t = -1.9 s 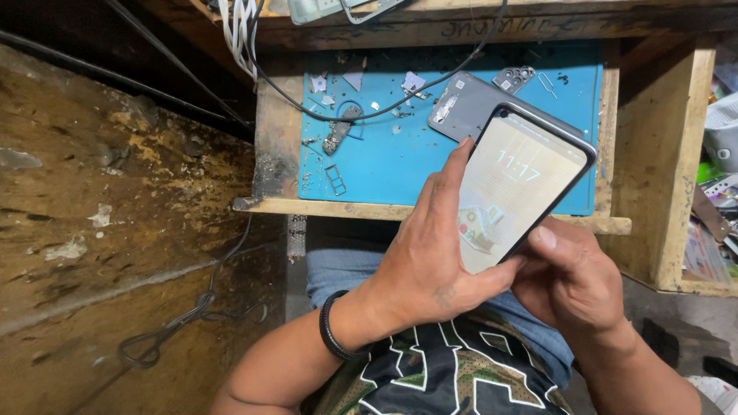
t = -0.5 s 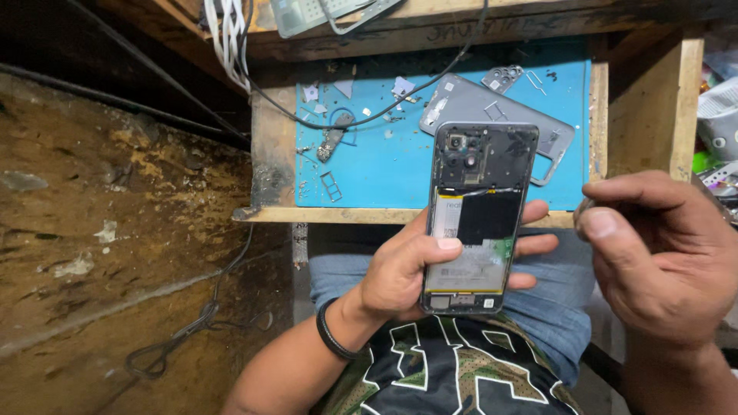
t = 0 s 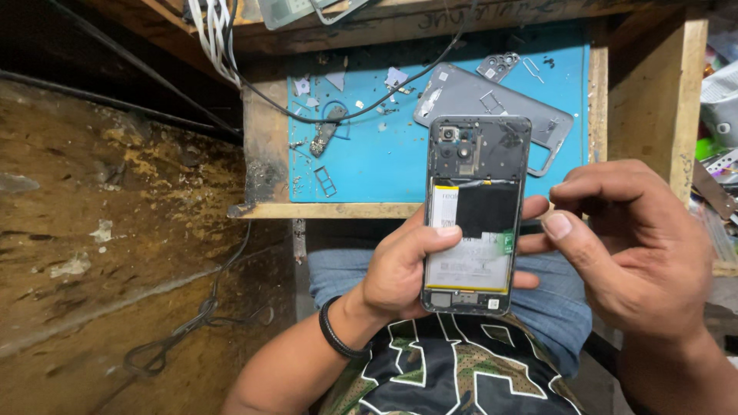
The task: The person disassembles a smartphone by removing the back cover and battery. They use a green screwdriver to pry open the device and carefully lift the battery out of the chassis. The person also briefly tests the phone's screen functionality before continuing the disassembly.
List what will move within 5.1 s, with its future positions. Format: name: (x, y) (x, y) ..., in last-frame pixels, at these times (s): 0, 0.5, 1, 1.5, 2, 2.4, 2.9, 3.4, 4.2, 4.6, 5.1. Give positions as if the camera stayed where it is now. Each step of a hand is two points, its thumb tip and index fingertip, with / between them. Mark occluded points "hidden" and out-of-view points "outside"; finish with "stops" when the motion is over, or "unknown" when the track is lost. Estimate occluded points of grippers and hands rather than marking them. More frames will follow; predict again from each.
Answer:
smartphone with exposed battery: (475, 216) (455, 194) (471, 211) (442, 137) (437, 132) (435, 135) (442, 139) (455, 144) (486, 145) stops
purple phone midframe: (475, 216) (457, 194) (471, 194) (445, 132) (437, 132) (435, 135) (442, 139) (455, 144) (486, 145) stops
left hand: (455, 227)/(513, 180) (458, 221)/(456, 138) (452, 229)/(491, 203) (433, 142)/(421, 112) (460, 138)/(430, 85) (464, 141)/(431, 95) (478, 149)/(440, 93) (485, 156)/(448, 91) (501, 171)/(470, 87) (515, 178)/(474, 80) (522, 182)/(475, 76)
right hand: (556, 220)/(564, 190) (536, 216)/(539, 184) (530, 227)/(526, 182) (489, 224)/(498, 184) (496, 219)/(481, 172) (491, 219)/(480, 178) (487, 210)/(480, 183) (492, 190)/(490, 167) (528, 173)/(565, 92) (539, 154)/(568, 96) (562, 149)/(567, 132)

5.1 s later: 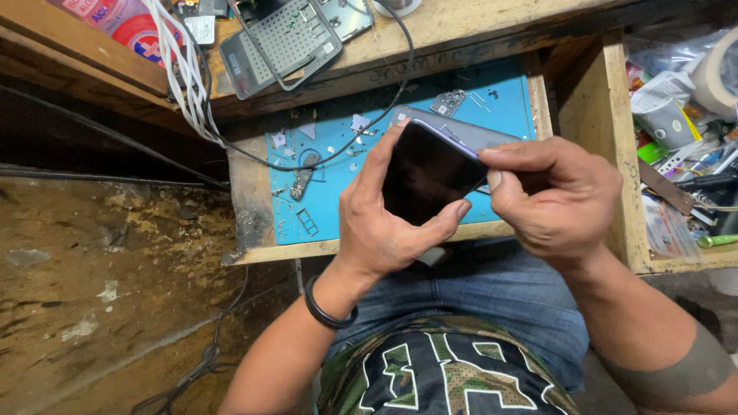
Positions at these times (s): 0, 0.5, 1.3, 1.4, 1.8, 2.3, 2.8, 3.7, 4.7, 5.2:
smartphone with exposed battery: (429, 175) (444, 194) (401, 168) (398, 168) (392, 170) (407, 175) (414, 179) (421, 188) (427, 190) (430, 191)
purple phone midframe: (429, 175) (444, 194) (401, 168) (398, 168) (392, 170) (407, 175) (414, 179) (421, 188) (427, 190) (430, 191)
left hand: (463, 206)/(402, 123) (454, 228)/(448, 130) (409, 192)/(403, 163) (404, 192)/(397, 159) (403, 193)/(389, 159) (419, 196)/(405, 161) (424, 202)/(412, 163) (430, 210)/(419, 163) (433, 214)/(423, 165) (435, 216)/(421, 163)
right hand: (497, 172)/(496, 157) (505, 198)/(480, 147) (484, 235)/(490, 214) (474, 240)/(478, 219) (457, 237)/(445, 202) (451, 215)/(443, 191) (452, 199)/(447, 186) (462, 182)/(456, 102) (465, 161)/(464, 110) (464, 145)/(466, 112)

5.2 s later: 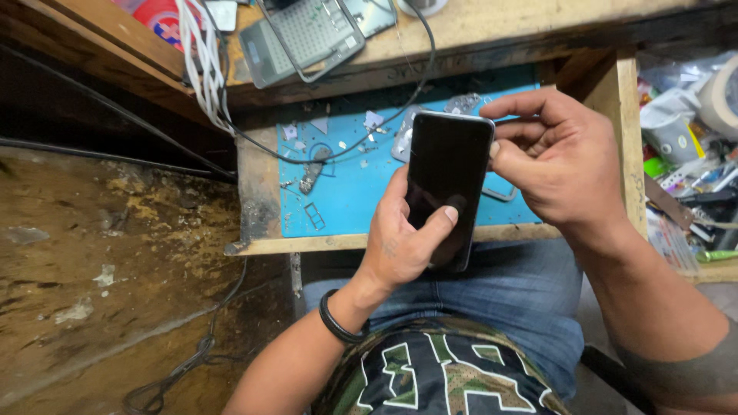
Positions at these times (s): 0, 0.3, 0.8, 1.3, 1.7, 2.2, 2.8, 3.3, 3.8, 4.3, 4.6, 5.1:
smartphone with exposed battery: (447, 187) (446, 181) (452, 179) (449, 171) (451, 172) (455, 187) (441, 138) (417, 154) (422, 152) (430, 153) (432, 152) (437, 153)
purple phone midframe: (447, 187) (446, 181) (452, 179) (449, 171) (451, 172) (455, 187) (446, 119) (424, 146) (432, 144) (444, 146) (448, 146) (455, 145)
left hand: (451, 212)/(439, 159) (473, 223)/(439, 161) (473, 226)/(439, 151) (447, 228)/(431, 141) (440, 230)/(433, 145) (437, 237)/(439, 153) (411, 163)/(361, 95) (409, 130)/(356, 84) (428, 127)/(373, 75) (449, 132)/(395, 72) (452, 134)/(399, 74) (455, 128)/(403, 64)
right hand: (487, 142)/(490, 109) (485, 143)/(489, 109) (503, 140)/(499, 116) (516, 149)/(519, 137) (515, 156)/(481, 112) (501, 151)/(475, 130) (543, 150)/(543, 138) (499, 196)/(502, 195) (490, 200)/(495, 193) (493, 202)/(503, 164) stops

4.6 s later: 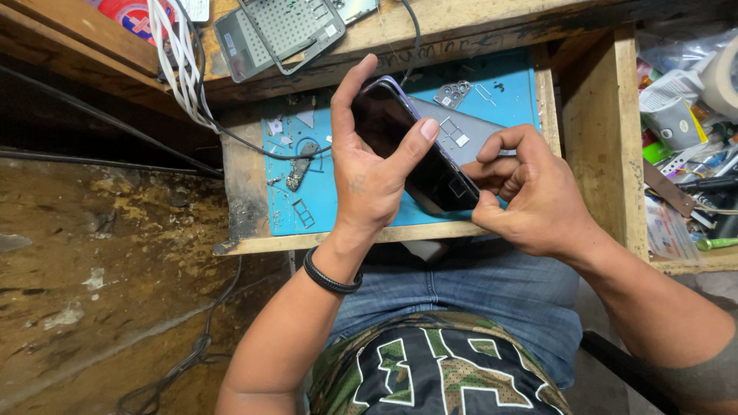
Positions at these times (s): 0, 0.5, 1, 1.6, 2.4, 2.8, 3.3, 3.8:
smartphone with exposed battery: (415, 148) (417, 149) (428, 154) (404, 162) (404, 161) (404, 164) (379, 193) (370, 197)
purple phone midframe: (431, 141) (436, 140) (447, 125) (418, 148) (420, 144) (424, 140) (381, 195) (370, 197)
left hand: (432, 129)/(376, 69) (434, 122)/(379, 58) (453, 137)/(402, 57) (411, 144)/(370, 76) (417, 148)/(373, 81) (412, 153)/(372, 80) (363, 191)/(323, 111) (328, 211)/(304, 116)
right hand: (480, 197)/(488, 155) (484, 199)/(487, 152) (457, 149)/(454, 83) (476, 210)/(460, 146) (462, 206)/(459, 146) (465, 207)/(463, 144) (446, 251)/(451, 221) (434, 260)/(434, 242)

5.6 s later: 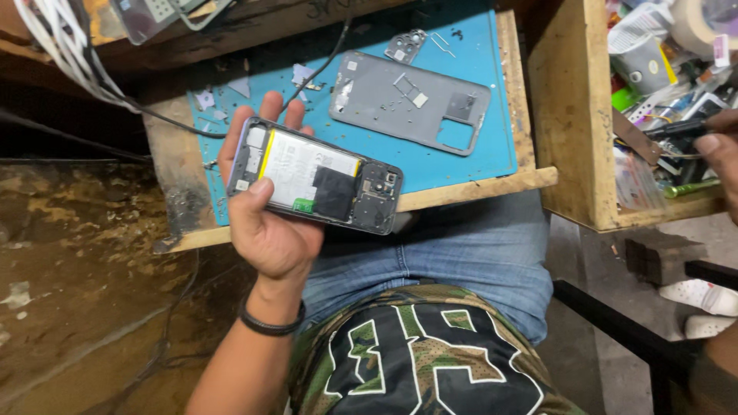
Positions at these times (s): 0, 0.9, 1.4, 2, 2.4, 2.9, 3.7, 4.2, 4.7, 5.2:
smartphone with exposed battery: (316, 176) (358, 201) (363, 202) (370, 195) (364, 201) stops
purple phone midframe: (316, 176) (358, 201) (363, 202) (370, 195) (364, 201) stops
green screwdriver: (690, 188) (690, 188) (714, 186) (619, 150) (467, 177) (470, 164) (424, 189) (429, 188) (482, 179) (501, 168)
left hand: (266, 181)/(243, 107) (334, 251)/(277, 171) (333, 253)/(280, 181) (336, 247)/(280, 181) (353, 258)/(321, 205) (370, 241)/(363, 209) stops
right hand: (708, 141)/(710, 136) (721, 141)/(716, 127) (675, 194)/(677, 178) (605, 168)/(662, 132) (452, 187)/(489, 144) (456, 176)/(491, 135) (433, 201)/(428, 166) (433, 199)/(431, 165) (463, 180)/(504, 155) (475, 175)/(520, 145)

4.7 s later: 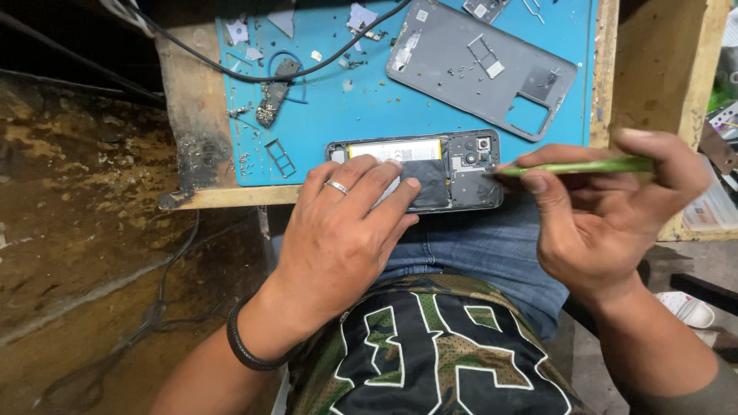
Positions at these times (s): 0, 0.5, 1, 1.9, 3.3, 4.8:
smartphone with exposed battery: (415, 173) (415, 173) (415, 173) (415, 173) (417, 157) (414, 112)
purple phone midframe: (415, 173) (415, 173) (415, 173) (415, 173) (422, 165) (420, 109)
green screwdriver: (579, 167) (604, 155) (532, 169) (570, 139) outside outside
left hand: (409, 222)/(412, 183) (410, 224)/(413, 184) (410, 222)/(413, 182) (409, 223)/(412, 183) (388, 196)/(398, 155) (415, 110)/(322, 28)
right hand: (539, 164)/(618, 141) (556, 160)/(642, 131) (530, 173)/(563, 144) (536, 164)/(585, 101) (631, 157)/(680, 97) (495, 189)/(497, 158)

